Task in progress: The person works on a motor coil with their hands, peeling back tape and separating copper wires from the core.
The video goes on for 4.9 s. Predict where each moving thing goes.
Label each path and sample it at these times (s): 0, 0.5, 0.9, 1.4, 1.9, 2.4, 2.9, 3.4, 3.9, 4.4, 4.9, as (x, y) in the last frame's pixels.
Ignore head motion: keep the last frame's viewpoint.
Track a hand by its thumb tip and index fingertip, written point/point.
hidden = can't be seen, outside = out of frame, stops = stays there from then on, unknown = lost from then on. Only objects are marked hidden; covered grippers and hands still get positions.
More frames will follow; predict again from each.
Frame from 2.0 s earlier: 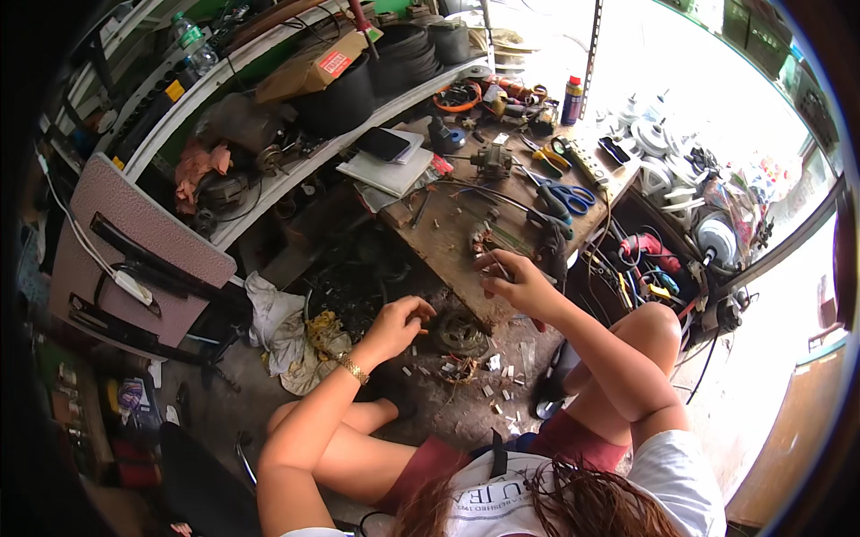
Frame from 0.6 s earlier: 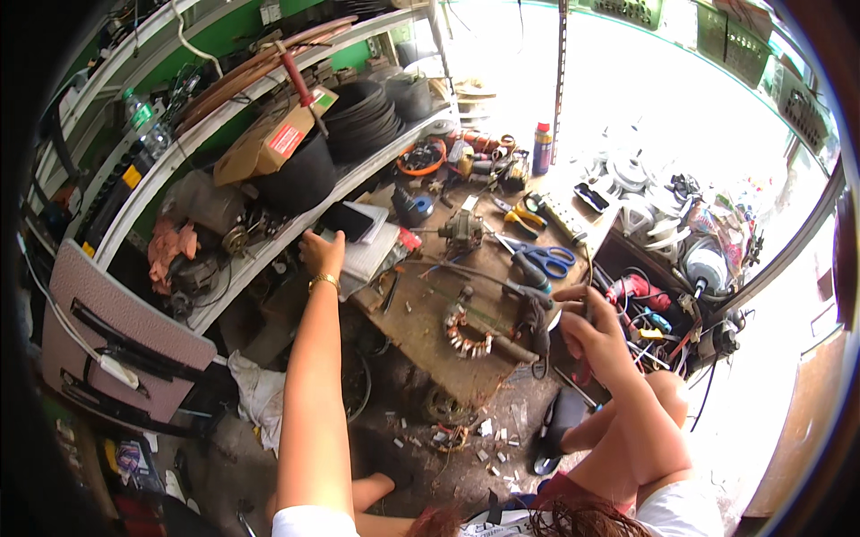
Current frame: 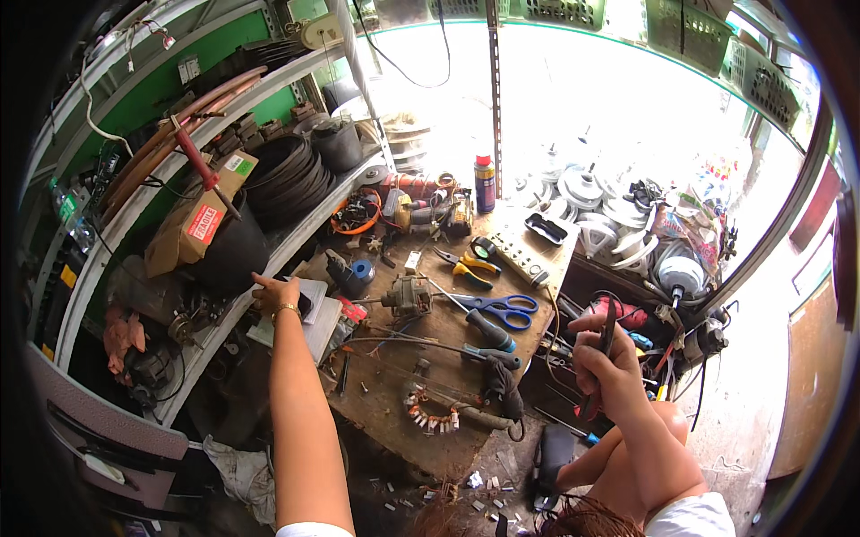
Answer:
red-handled utility knife: (602, 356) (597, 359) (569, 353) (538, 397) (583, 395) (602, 353) (582, 382) (520, 421) (489, 467) (433, 498) (436, 497)
copper motor coil with white insulation: (429, 412) (429, 412) (429, 412) (429, 412) (429, 412) (429, 412) (429, 412) (427, 419) (423, 468) (398, 476) (405, 470)
left hand: (293, 281)/(252, 276) (310, 283)/(275, 260) (295, 296)/(260, 281) (449, 432)/(442, 409) (314, 317)/(276, 316) (306, 282)/(268, 275) (345, 346)/(328, 328) (418, 421)/(421, 403) (419, 479)/(414, 451) (396, 490)/(395, 467) (409, 490)/(405, 475)
right hand: (580, 349)/(574, 327) (572, 355)/(564, 332) (544, 351)/(537, 323) (518, 364)/(512, 330) (568, 370)/(559, 334) (586, 348)/(579, 312) (574, 345)/(569, 310) (486, 394)/(474, 366) (442, 464)/(437, 456) (425, 509)/(411, 471) (427, 509)/(409, 476)

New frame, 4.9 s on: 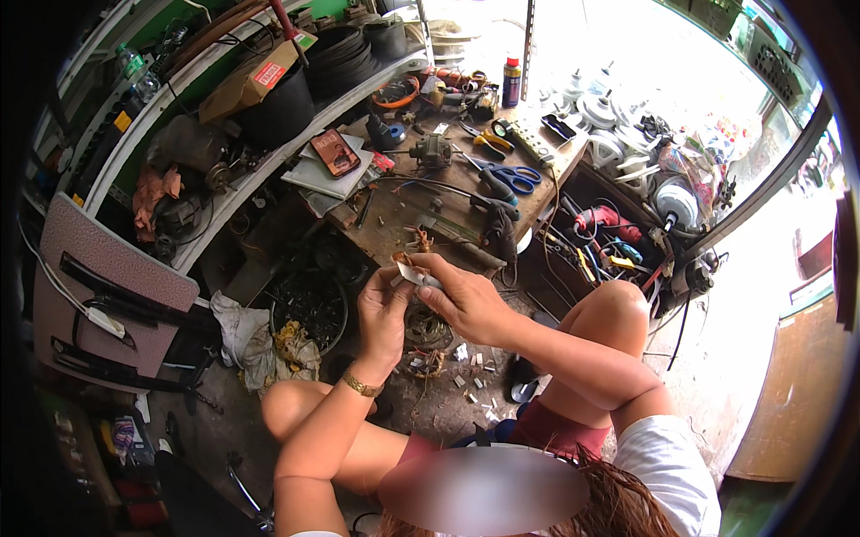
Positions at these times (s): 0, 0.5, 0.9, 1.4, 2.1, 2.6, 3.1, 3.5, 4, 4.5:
red-handled utility knife: (433, 283) (444, 275) (428, 279) (424, 274) (452, 270) (432, 276) (430, 273) stops
copper motor coil with white insulation: (411, 252) (418, 255) (407, 256) (393, 249) (409, 253) (406, 263) (403, 265) (401, 268) (412, 259) (416, 256)
left hand: (409, 281)/(408, 268) (405, 270)/(408, 267) (403, 276)/(400, 263) (405, 276)/(400, 269) (388, 259)/(391, 249) (387, 258)/(398, 256) (396, 265)/(399, 254) (390, 261)/(396, 253) (397, 262)/(400, 253) (406, 262)/(405, 253)
right hand: (423, 294)/(414, 258) (430, 261)/(413, 262) (426, 289)/(412, 257) (418, 278)/(413, 257) (440, 256)/(430, 237) (431, 287)/(417, 247) (428, 284)/(418, 254) (426, 278)/(414, 253) (432, 279)/(419, 258) (428, 269)/(416, 261)

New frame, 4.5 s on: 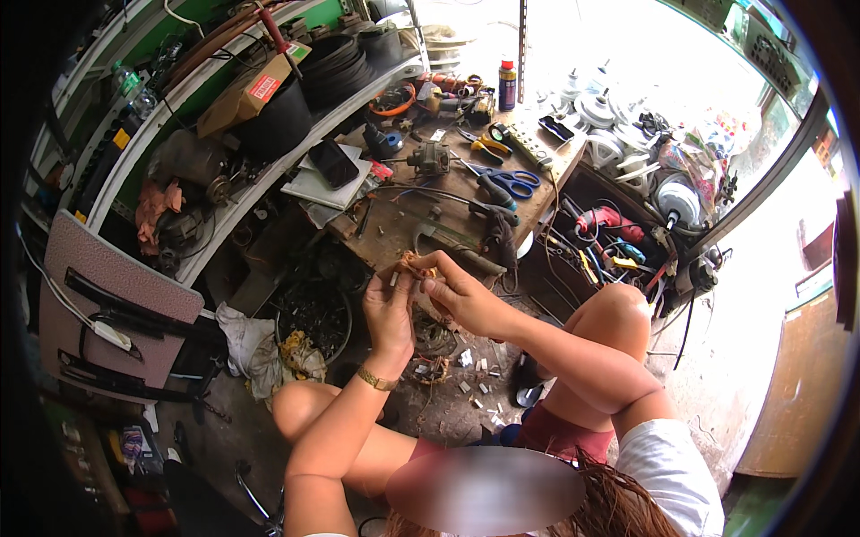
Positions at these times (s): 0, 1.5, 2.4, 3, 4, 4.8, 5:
red-handled utility knife: (433, 279) (481, 291) (442, 272) (446, 292) (431, 283) (424, 289) (424, 288)
copper motor coil with white insulation: (414, 266) (424, 255) (428, 285) (395, 286) (405, 278) (396, 276) (395, 275)
left hand: (404, 273)/(404, 263) (385, 259)/(394, 261) (423, 283)/(422, 281) (377, 282)/(384, 283) (385, 278)/(402, 278) (387, 276)/(403, 273) (389, 277)/(406, 271)
right hand: (425, 279)/(415, 271) (461, 241)/(459, 242) (437, 284)/(449, 274) (425, 307)/(428, 307) (422, 296)/(422, 255) (419, 299)/(409, 271) (419, 301)/(411, 272)

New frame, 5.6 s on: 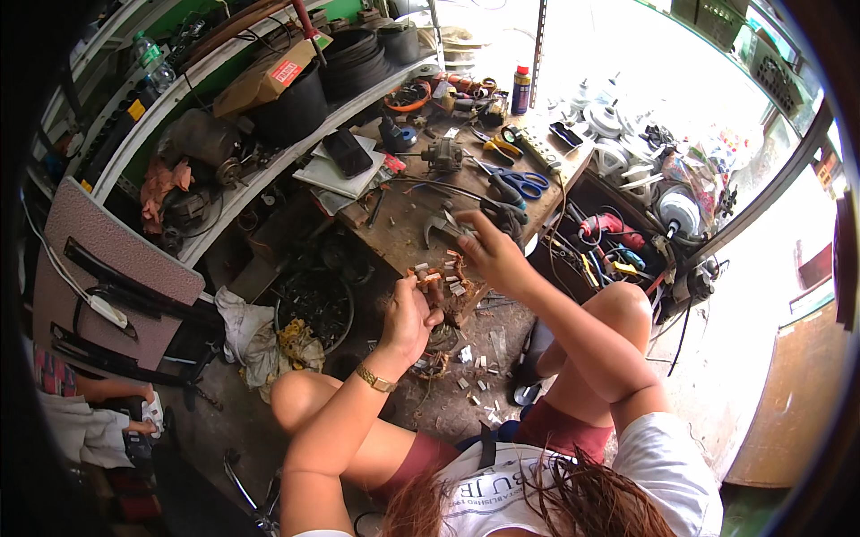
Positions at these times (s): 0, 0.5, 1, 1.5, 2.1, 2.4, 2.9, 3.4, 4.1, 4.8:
red-handled utility knife: (468, 235) (435, 287) (437, 286) (441, 290) (440, 292) (441, 290) (440, 291) (438, 284) (449, 269) (477, 267)
copper motor coil with white insulation: (435, 278) (405, 271) (407, 269) (414, 274) (414, 271) (414, 271) (415, 272) (418, 273) (422, 267) (437, 269)
left hand: (411, 272)/(431, 276) (392, 267)/(412, 269) (391, 265)/(415, 266) (399, 261)/(422, 269) (397, 261)/(422, 270) (399, 262)/(424, 268) (398, 260)/(423, 271) (405, 266)/(427, 271) (408, 272)/(416, 278) (432, 276)/(432, 277)
right hand: (459, 238)/(457, 221) (435, 298)/(420, 261) (438, 300)/(420, 265) (440, 302)/(435, 277) (438, 304)/(437, 279) (439, 302)/(436, 277) (439, 303)/(434, 277) (439, 296)/(440, 273) (445, 279)/(439, 247) (456, 282)/(456, 280)

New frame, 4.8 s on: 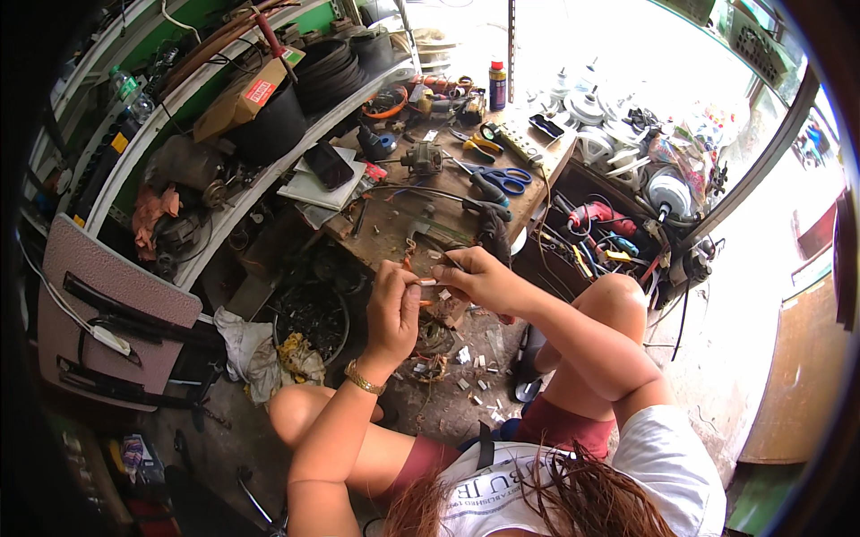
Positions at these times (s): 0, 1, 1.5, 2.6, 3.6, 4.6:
red-handled utility knife: (460, 270) (448, 277) (431, 280) (425, 292) (464, 273) (467, 277)
copper motor coil with white insulation: (419, 275) (417, 280) (410, 276) (402, 269) (427, 280) (427, 283)
left hand: (414, 282)/(415, 283) (406, 279)/(411, 281) (406, 282)/(413, 283) (409, 289)/(410, 281) (397, 274)/(402, 277) (413, 282)/(426, 276)
right hand: (439, 287)/(440, 285) (439, 280)/(422, 270) (429, 280)/(419, 271) (426, 303)/(422, 274) (433, 274)/(430, 265) (430, 271)/(429, 272)

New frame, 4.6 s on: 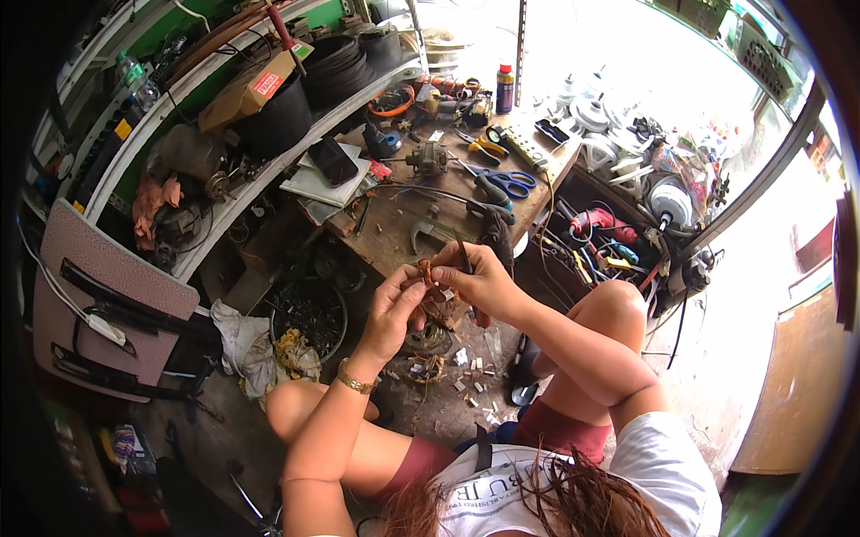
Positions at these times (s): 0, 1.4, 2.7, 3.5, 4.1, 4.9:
red-handled utility knife: (472, 279) (477, 273) (438, 287) (434, 286) (433, 292) (467, 301)
copper motor coil with white insulation: (431, 283) (442, 281) (418, 272) (409, 273) (406, 274) (430, 270)
left hand: (417, 282)/(431, 276) (425, 280)/(420, 282) (425, 285)/(412, 288) (427, 281)/(413, 287) (423, 281)/(412, 288) (421, 271)/(420, 275)
right hand: (435, 271)/(434, 272) (444, 268)/(446, 271) (431, 293)/(425, 253) (433, 294)/(420, 267) (430, 299)/(417, 274) (451, 257)/(431, 256)

